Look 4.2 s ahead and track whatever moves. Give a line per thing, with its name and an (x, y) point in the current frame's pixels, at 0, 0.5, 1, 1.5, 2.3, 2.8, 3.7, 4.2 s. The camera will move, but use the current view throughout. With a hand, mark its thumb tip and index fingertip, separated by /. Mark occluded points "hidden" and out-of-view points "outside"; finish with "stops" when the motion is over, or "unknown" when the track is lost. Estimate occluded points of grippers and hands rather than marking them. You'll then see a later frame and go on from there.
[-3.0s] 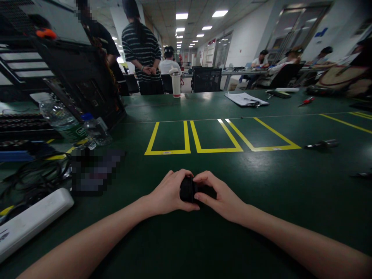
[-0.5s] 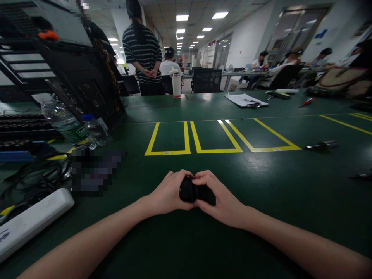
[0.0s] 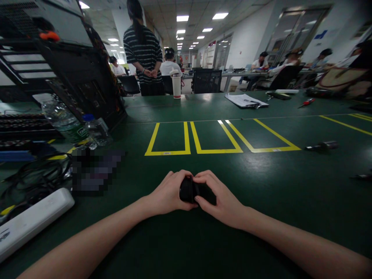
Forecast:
small round black device: (188, 190) (186, 187) (180, 190) outside (179, 189) (196, 197) (194, 191) (194, 190)
left hand: (195, 208)/(195, 180) (194, 203)/(191, 178) (190, 211)/(184, 185) outside/(78, 264) (184, 205)/(186, 178) (205, 220)/(207, 175) (197, 206)/(203, 177) (199, 207)/(203, 176)
right hand: (199, 199)/(193, 184) (205, 187)/(202, 172) (209, 206)/(205, 183) outside/(58, 261) (180, 188)/(180, 186) (204, 203)/(202, 190) (203, 199)/(202, 180) (204, 193)/(200, 178)

